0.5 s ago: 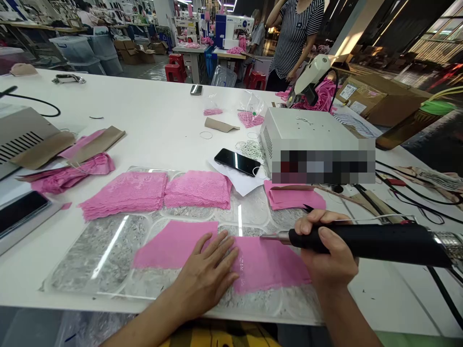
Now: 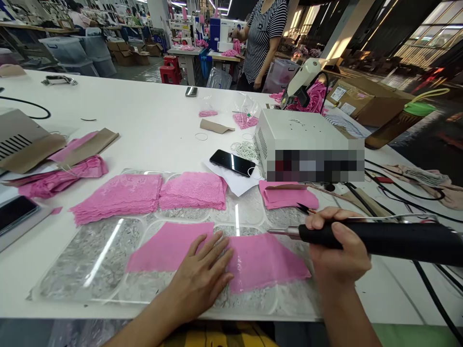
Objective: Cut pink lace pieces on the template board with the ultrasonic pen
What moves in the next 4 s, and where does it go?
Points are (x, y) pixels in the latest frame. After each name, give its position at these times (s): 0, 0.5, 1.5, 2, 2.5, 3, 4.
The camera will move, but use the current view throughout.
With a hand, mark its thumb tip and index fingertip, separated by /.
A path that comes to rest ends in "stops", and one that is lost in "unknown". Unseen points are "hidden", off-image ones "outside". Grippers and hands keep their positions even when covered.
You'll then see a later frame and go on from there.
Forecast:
black ultrasonic pen: (380, 240) (381, 242) (438, 279) (426, 272) (422, 265) outside outside
right hand: (331, 228)/(336, 223) (332, 227)/(337, 224) (375, 254)/(380, 250) (364, 249)/(369, 245) (357, 243)/(361, 241) (390, 263)/(395, 259) (406, 278)/(413, 273)

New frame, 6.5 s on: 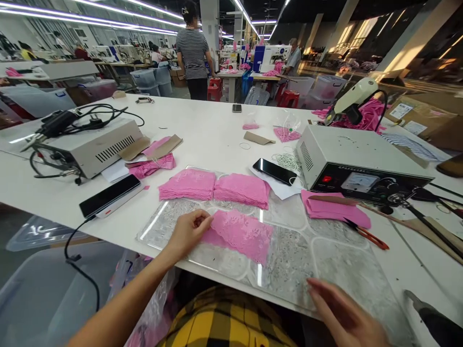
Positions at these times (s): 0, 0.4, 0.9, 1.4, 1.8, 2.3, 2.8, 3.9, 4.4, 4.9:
pink lace piece: (240, 234) (235, 235) (230, 233) (227, 231) (223, 211) (186, 189) (191, 160) hidden hidden hidden
pink lace piece: hidden hidden hidden hidden hidden hidden hidden (233, 187) (234, 224) (229, 232)
left hand: (212, 218)/(210, 226) (201, 228)/(203, 234) (194, 231)/(195, 236) (194, 238)/(202, 236) (190, 194)/(194, 201) (170, 184)/(169, 186) (174, 166)/(174, 162) (221, 180)/(223, 182) (198, 228)/(198, 237) (219, 190)/(219, 186)
right hand: (301, 283)/(299, 274) (261, 225)/(263, 230) (256, 223)/(257, 224) (258, 249)/(249, 249) (239, 198)/(247, 207) (207, 184)/(206, 189) (208, 160)/(209, 163) (232, 189)/(232, 183) (259, 238)/(244, 236) (247, 198)/(243, 193)

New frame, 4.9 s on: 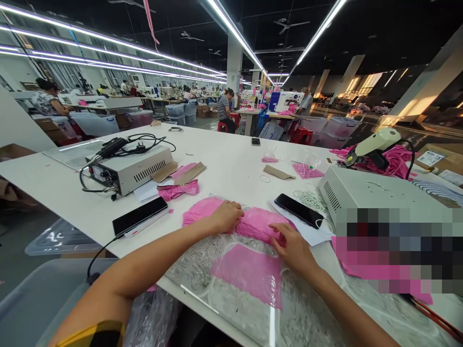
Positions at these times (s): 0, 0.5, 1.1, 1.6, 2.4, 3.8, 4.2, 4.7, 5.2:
pink lace piece: hidden (260, 223) (259, 223) (260, 223) (332, 259) (357, 335) stops
narrow cardboard strip: hidden (377, 256) hidden hidden hidden (384, 247) (377, 244) hidden hidden
left hand: (243, 222)/(243, 218) (242, 224)/(243, 218) (243, 224)/(244, 217) (250, 211)/(252, 214) (301, 249)/(299, 247) (353, 256)/(350, 246) (352, 246)/(346, 238) unknown
right hand: (274, 237)/(268, 230) (275, 239)/(269, 233) (276, 239)/(268, 233) (268, 228)/(265, 219) (367, 262)/(363, 268) (407, 298)/(388, 277) (362, 265)/(351, 258) (354, 258)/(341, 256) (358, 254)/(350, 259)

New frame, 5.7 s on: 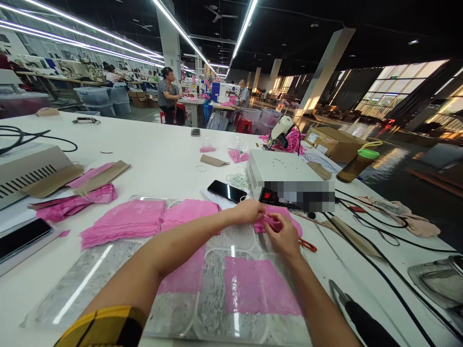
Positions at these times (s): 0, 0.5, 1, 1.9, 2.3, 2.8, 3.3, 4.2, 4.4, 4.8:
sheer pink mesh piece: (279, 218) (271, 216) (274, 216) (278, 215) (271, 212) (259, 234) (256, 281) (273, 277) (245, 267) (243, 266)
orange thread snips: (307, 245) (303, 243) (300, 241) (263, 228) stops
right hand: (265, 220)/(266, 217) (288, 229)/(284, 223) (299, 244)/(297, 238) (274, 233)/(260, 228) (277, 222)/(277, 218) (281, 239)/(275, 238) (295, 295)/(281, 294) (306, 299)/(292, 292) stops

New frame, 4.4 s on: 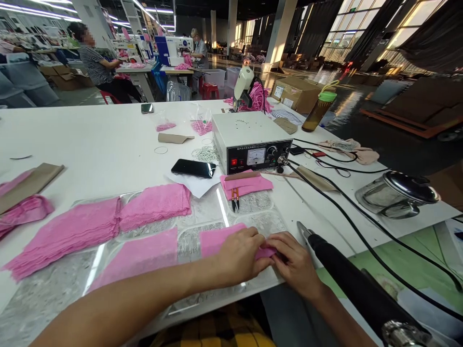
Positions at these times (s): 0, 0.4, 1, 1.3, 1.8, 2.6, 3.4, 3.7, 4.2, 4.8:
sheer pink mesh piece: (219, 239) (217, 239) (217, 239) (217, 239) (216, 239) (217, 238) (216, 240) (216, 239) (216, 240) (191, 248)
left hand: (269, 262)/(262, 252) (265, 254)/(260, 252) (263, 256)/(262, 252) (261, 251)/(259, 255) (260, 250)/(266, 255) (263, 250)/(267, 259) (263, 252)/(264, 257) (259, 251)/(263, 261) (256, 243)/(260, 249) (170, 225)/(168, 234)
right hand: (276, 248)/(264, 246) (274, 248)/(264, 247) (275, 246)/(265, 247) (272, 246)/(264, 247) (272, 245)/(264, 246) (278, 251)/(274, 248) (277, 255)/(271, 259) (277, 254)/(271, 258) (277, 256)/(269, 256) (256, 264)/(250, 259)

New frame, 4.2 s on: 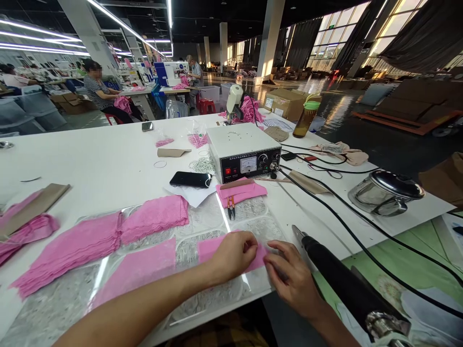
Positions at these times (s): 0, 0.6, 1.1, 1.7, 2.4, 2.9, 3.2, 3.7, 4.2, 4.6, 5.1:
sheer pink mesh piece: (213, 248) (188, 256) (156, 274) (145, 281) (159, 276) (158, 277) (157, 276) (147, 276) (146, 278) (143, 278) (141, 279)
sheer pink mesh piece: hidden (236, 260) (226, 273) stops
left hand: (252, 249)/(256, 255) (168, 234)/(166, 244) (122, 278)/(128, 285) (96, 315)/(106, 313) (137, 270)/(137, 270) (134, 268)/(138, 270) (131, 264)/(133, 265) (107, 302)/(117, 291) (100, 312)/(109, 310) (96, 308)/(107, 307) (92, 310)/(105, 310)
right hand: (273, 261)/(264, 261) (252, 269)/(245, 264) (196, 247)/(197, 251) (176, 247)/(177, 252) (173, 251)/(172, 250) (174, 251)/(172, 251) (176, 250)/(172, 250) (175, 250)/(169, 251) (182, 273)/(182, 281) stops

